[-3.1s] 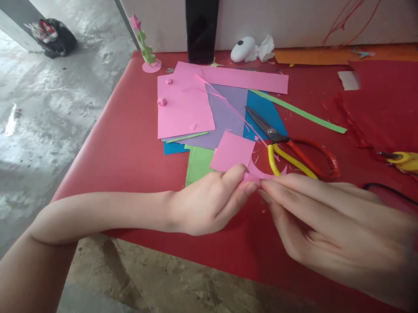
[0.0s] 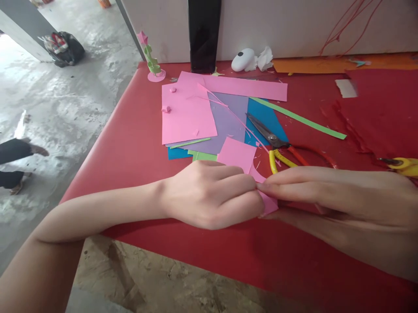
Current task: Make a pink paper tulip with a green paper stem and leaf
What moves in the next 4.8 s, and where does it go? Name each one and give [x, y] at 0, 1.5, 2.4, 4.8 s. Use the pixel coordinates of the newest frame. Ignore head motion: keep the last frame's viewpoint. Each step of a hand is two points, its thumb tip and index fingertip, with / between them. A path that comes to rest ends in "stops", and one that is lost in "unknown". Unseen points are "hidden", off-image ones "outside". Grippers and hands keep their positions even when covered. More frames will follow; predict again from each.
folded pink paper petal: [266, 201] [278, 181] [274, 216] [268, 222]
left hand: [260, 203]/[246, 209] [265, 178]/[249, 187] [256, 208]/[250, 223] [265, 215]/[268, 234]

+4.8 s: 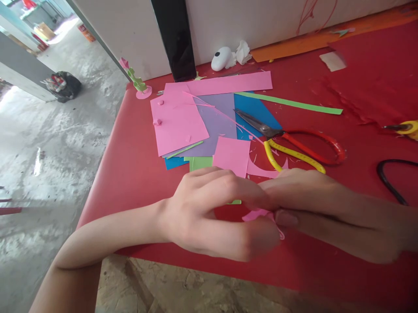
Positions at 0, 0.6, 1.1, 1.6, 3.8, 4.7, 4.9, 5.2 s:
folded pink paper petal: [265, 219] [270, 191] [264, 202] [260, 201] [258, 202] [252, 174] [250, 175] [251, 182]
left hand: [260, 212]/[264, 232] [267, 206]/[247, 197] [253, 200]/[245, 217] [253, 197]/[256, 224] [249, 203]/[241, 203] [240, 175]/[235, 184] [240, 178]/[234, 191] [229, 183]/[233, 201]
right hand: [286, 212]/[278, 225] [275, 191]/[274, 198] [281, 201]/[278, 213] [267, 198]/[287, 218] [275, 202]/[272, 195] [277, 176]/[273, 189] [271, 176]/[269, 191] [266, 183]/[267, 199]

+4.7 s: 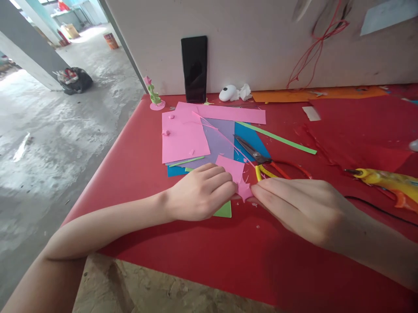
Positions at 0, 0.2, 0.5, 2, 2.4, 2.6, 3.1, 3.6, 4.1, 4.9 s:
folded pink paper petal: [244, 190] [242, 191] [242, 196] [197, 137] [175, 129] [171, 129] stops
thin green paper stem: [186, 162] [186, 162] [186, 162] [186, 162] [186, 162] [186, 162] [180, 162] [175, 137] stops
long narrow green paper strip: [279, 138] [279, 138] [279, 138] [279, 138] [279, 138] [279, 138] [279, 138] [279, 138] [279, 138] [269, 135]
left hand: [234, 190]/[229, 197] [234, 192]/[228, 203] [224, 196]/[226, 212] [241, 234]/[229, 231] [244, 233]/[232, 228] [244, 232]/[233, 228] [242, 231]/[231, 226] [240, 232]/[229, 224] [211, 215]/[214, 201] [181, 208]/[190, 204]
right hand: [263, 195]/[259, 206] [259, 194]/[256, 207] [254, 200]/[254, 213] [193, 139]/[198, 136] [173, 128]/[176, 123] [180, 135]/[183, 130] [189, 160]/[189, 151] [196, 139]/[199, 131] [245, 203]/[229, 191] [260, 128]/[262, 122]

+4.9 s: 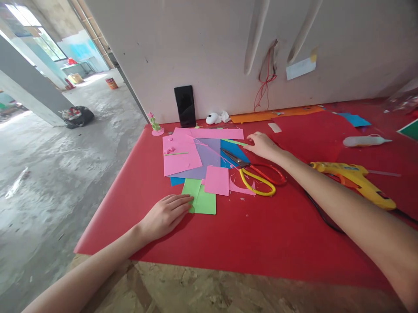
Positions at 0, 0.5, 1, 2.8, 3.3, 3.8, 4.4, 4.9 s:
long narrow green paper strip: [248, 146] [258, 153] [217, 175] [226, 181] [217, 186] [208, 184] [218, 182] [227, 190]
left hand: [185, 210]/[192, 207] [184, 208]/[194, 208] [197, 140]/[201, 139] unknown
right hand: [240, 142]/[241, 137] [249, 149]/[252, 149] [213, 177]/[218, 174] [218, 171]/[215, 173] [210, 183]/[210, 173] [199, 182]/[202, 171] [208, 177]/[211, 170] [213, 171]/[217, 166]

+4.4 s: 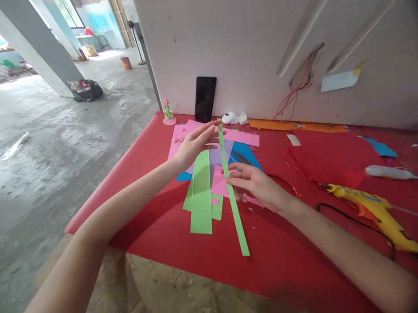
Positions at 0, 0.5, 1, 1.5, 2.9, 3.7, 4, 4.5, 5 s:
long narrow green paper strip: [230, 187] [242, 199] [246, 200] [237, 190] [238, 198] [235, 194] [233, 192] [259, 165] [266, 163]
left hand: [214, 128]/[221, 128] [251, 157]/[237, 152] [250, 165]/[239, 151] [240, 140]/[232, 132] [247, 163]/[260, 156] [260, 165]/[259, 160] [259, 168]/[259, 159] [250, 168]/[271, 159] [257, 169]/[262, 165]
right hand: [221, 179]/[223, 173] [229, 175]/[232, 170] [232, 170]/[231, 163] [231, 172]/[231, 173] [252, 166]/[261, 157] [260, 165]/[265, 165] [259, 167]/[264, 168] [262, 169]/[260, 162] [262, 169]/[263, 162]

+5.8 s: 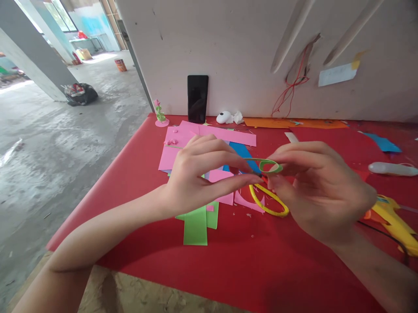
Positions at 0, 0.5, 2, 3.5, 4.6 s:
long narrow green paper strip: [266, 165] [266, 170] [260, 171] [236, 204] [247, 217]
left hand: [261, 179]/[246, 174] [260, 176]/[258, 171] [256, 174]/[253, 173] [261, 181]/[255, 180] [261, 184]/[260, 178]
right hand: [262, 176]/[268, 159] [259, 177]/[260, 162] [258, 174]/[256, 165] [260, 170]/[257, 175] [258, 173]/[257, 178]

